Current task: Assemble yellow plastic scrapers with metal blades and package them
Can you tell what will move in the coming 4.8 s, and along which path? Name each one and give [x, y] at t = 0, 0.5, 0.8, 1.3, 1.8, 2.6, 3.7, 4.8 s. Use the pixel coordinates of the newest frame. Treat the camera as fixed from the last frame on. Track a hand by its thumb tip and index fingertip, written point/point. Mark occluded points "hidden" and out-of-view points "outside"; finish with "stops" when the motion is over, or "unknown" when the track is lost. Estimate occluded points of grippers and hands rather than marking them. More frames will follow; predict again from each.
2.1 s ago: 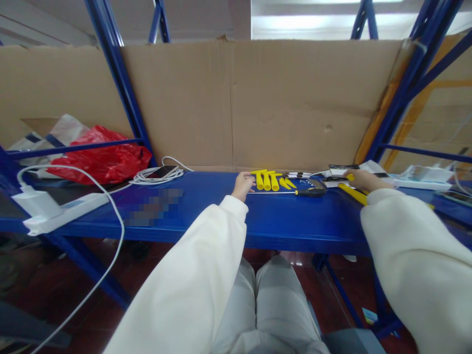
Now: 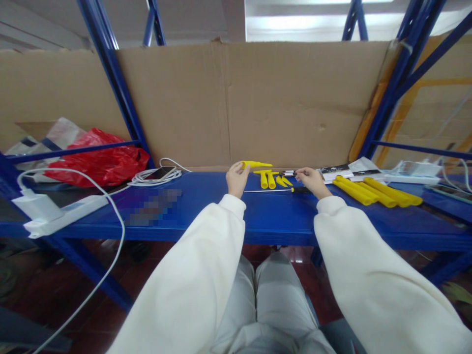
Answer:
yellow plastic scraper handle: [255, 164] [274, 172] [274, 176] [271, 177] [258, 179] [249, 182] [246, 186] [247, 187]
left hand: [248, 165]/[248, 162] [262, 169]/[255, 170] [261, 184]/[257, 177] [261, 187]/[262, 183] [259, 182]/[258, 178] [256, 179]/[256, 176] [256, 182]/[256, 180] [259, 183]/[258, 181]
right hand: [296, 174]/[295, 174] [293, 173]/[293, 172] [294, 174]/[296, 171] [286, 171]/[285, 171] [271, 176]/[267, 172] [270, 180]/[264, 173] [309, 184]/[310, 186] [309, 181]/[316, 182]

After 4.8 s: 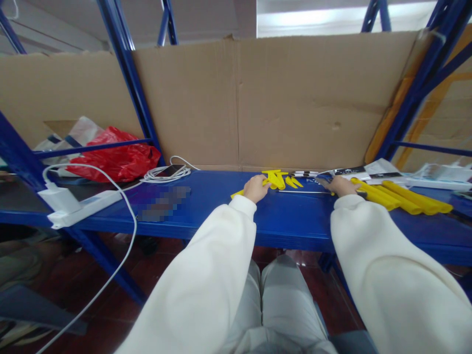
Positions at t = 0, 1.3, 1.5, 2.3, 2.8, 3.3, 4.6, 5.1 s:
metal scraper blade: [322, 182] [319, 167] [288, 166] [276, 179] [279, 179] stops
left hand: [268, 183]/[268, 181] [269, 184]/[268, 182] [269, 185]/[268, 182] [267, 185]/[267, 175] [268, 187]/[277, 181] [271, 190]/[280, 183] [270, 187]/[279, 179] [269, 186]/[279, 179]
right hand: [321, 182]/[329, 184] [318, 172]/[321, 176] [289, 169]/[294, 175] [277, 186]/[282, 189] [277, 184]/[281, 186] [275, 189]/[285, 191] [276, 185]/[284, 188] [281, 181]/[285, 185]

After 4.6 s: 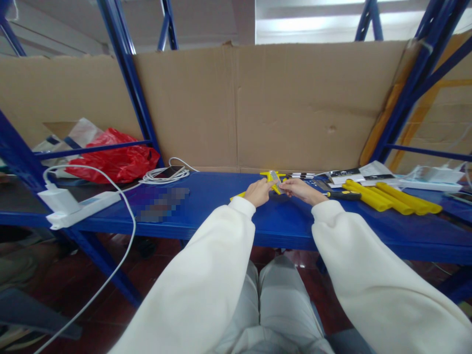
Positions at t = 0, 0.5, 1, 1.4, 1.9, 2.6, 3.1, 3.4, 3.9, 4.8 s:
small yellow clamp plate: [294, 183] [294, 183] [294, 183] [294, 183] [296, 183] [301, 179] [299, 170] [299, 169] [288, 177] hidden
right hand: [274, 187]/[281, 190] [278, 183]/[282, 187] [298, 185]/[295, 186] [297, 186]/[297, 183] [297, 189]/[295, 185] [307, 168]/[305, 169] [300, 173]/[303, 169] [297, 169]/[301, 169] [281, 169]/[291, 176] unknown

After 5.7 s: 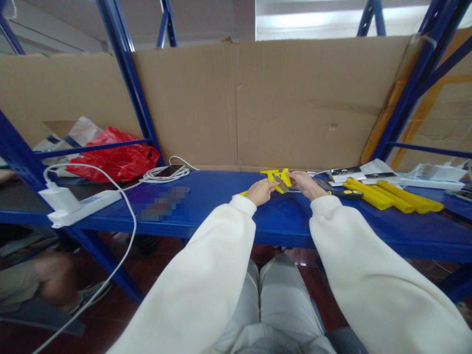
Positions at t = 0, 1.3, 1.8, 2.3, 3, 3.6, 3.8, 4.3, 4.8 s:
yellow plastic scraper handle: [259, 191] [259, 191] [259, 191] [259, 190] [258, 190] [258, 189] [258, 190] [261, 191] [270, 192]
metal scraper blade: [283, 186] hidden hidden hidden hidden [286, 184] [286, 185] [289, 186] [297, 185]
small yellow clamp plate: [285, 178] [282, 183] [280, 185] [280, 183] [279, 184] [281, 184] [282, 185] [285, 187] [292, 186]
left hand: [273, 189]/[279, 183] [272, 190]/[274, 176] [272, 190]/[276, 179] [270, 187]/[275, 182] [270, 186]/[276, 180] [271, 187]/[277, 183] [271, 189]/[277, 185] [275, 190]/[280, 186] [283, 189]/[289, 186]
right hand: [282, 173]/[287, 175] [274, 176]/[280, 180] [271, 178]/[279, 181] [275, 177]/[280, 180] [272, 181]/[278, 183] [286, 176]/[282, 176] [309, 181]/[303, 177] [308, 183]/[305, 180] [305, 183]/[303, 180]

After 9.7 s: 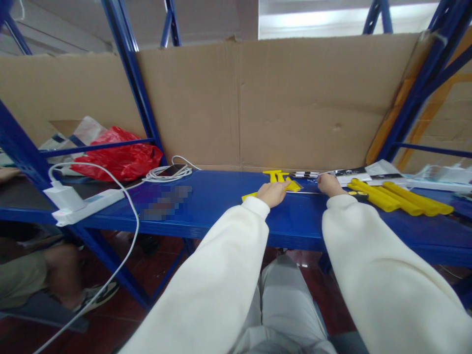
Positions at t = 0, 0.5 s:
yellow plastic scraper handle: [271, 193] [261, 175]
small yellow clamp plate: [292, 187] [259, 153]
left hand: [282, 191]/[289, 182] [268, 155]/[265, 161]
right hand: [318, 184]/[311, 183] [310, 179]/[302, 176]

